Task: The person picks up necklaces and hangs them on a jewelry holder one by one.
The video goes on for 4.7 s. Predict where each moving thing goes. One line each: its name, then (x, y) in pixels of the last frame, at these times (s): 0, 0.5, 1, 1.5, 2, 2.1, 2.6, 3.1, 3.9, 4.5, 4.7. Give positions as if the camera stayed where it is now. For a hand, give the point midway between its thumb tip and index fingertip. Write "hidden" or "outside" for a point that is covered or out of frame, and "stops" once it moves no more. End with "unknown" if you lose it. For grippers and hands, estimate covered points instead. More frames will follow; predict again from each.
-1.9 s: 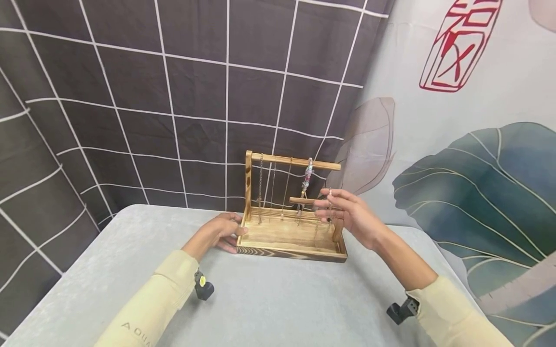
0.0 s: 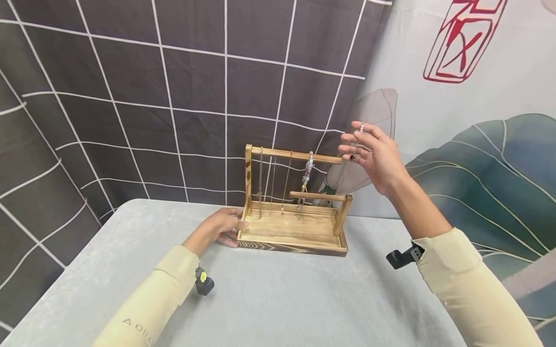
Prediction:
thin beaded necklace with dark pendant: (357, 143) (354, 150) (335, 165) (327, 172) (322, 176) stops
right hand: (357, 127) (353, 134) (335, 149) (326, 159) (320, 168) (319, 169) (323, 176) (326, 182) (309, 193) (310, 225) (311, 229)

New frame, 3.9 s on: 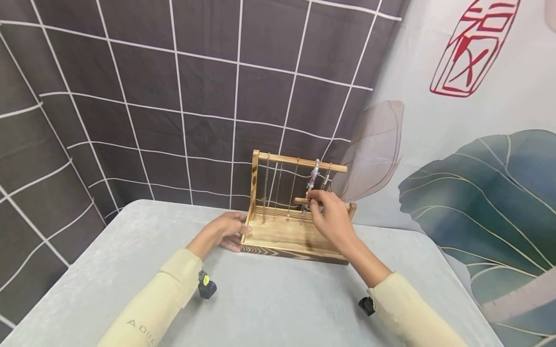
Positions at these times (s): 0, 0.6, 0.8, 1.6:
right hand: (314, 199) (315, 231) (316, 235) (326, 241)

